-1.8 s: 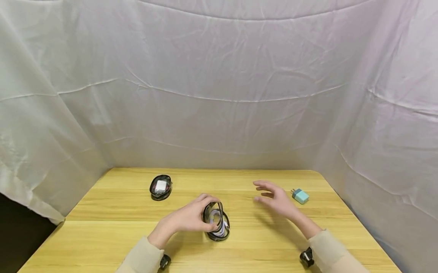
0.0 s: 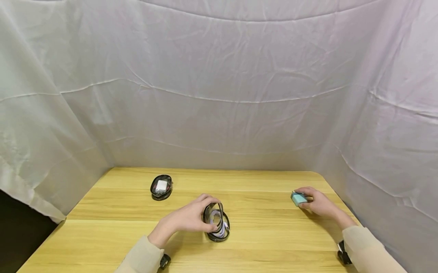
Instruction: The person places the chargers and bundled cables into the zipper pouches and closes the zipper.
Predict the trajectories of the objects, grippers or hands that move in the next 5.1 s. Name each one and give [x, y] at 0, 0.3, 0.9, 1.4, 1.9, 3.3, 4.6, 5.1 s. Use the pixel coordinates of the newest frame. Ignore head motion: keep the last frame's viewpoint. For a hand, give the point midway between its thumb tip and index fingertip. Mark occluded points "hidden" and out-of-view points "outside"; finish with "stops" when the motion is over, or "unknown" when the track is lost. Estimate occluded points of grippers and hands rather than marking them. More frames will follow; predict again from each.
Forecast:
light blue wall charger: [299, 199] [297, 200] [288, 199] [276, 195] [260, 197] [221, 218] [217, 219] [217, 219]
right hand: [297, 198] [295, 199] [287, 197] [276, 194] [260, 198] [222, 218] [227, 224] [225, 225]

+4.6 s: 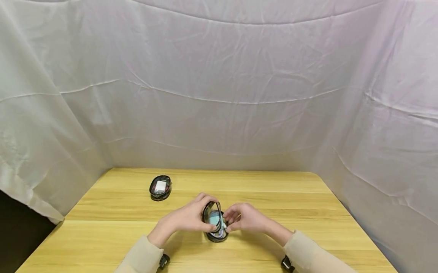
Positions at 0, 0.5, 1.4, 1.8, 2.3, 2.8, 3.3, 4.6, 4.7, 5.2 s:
left hand: [219, 215] [219, 215] [224, 220] [225, 223] [222, 221] [217, 222] [223, 225] stops
right hand: [226, 224] [224, 225] [231, 210] [228, 213] [230, 213] [233, 214] [234, 219] [231, 214] stops

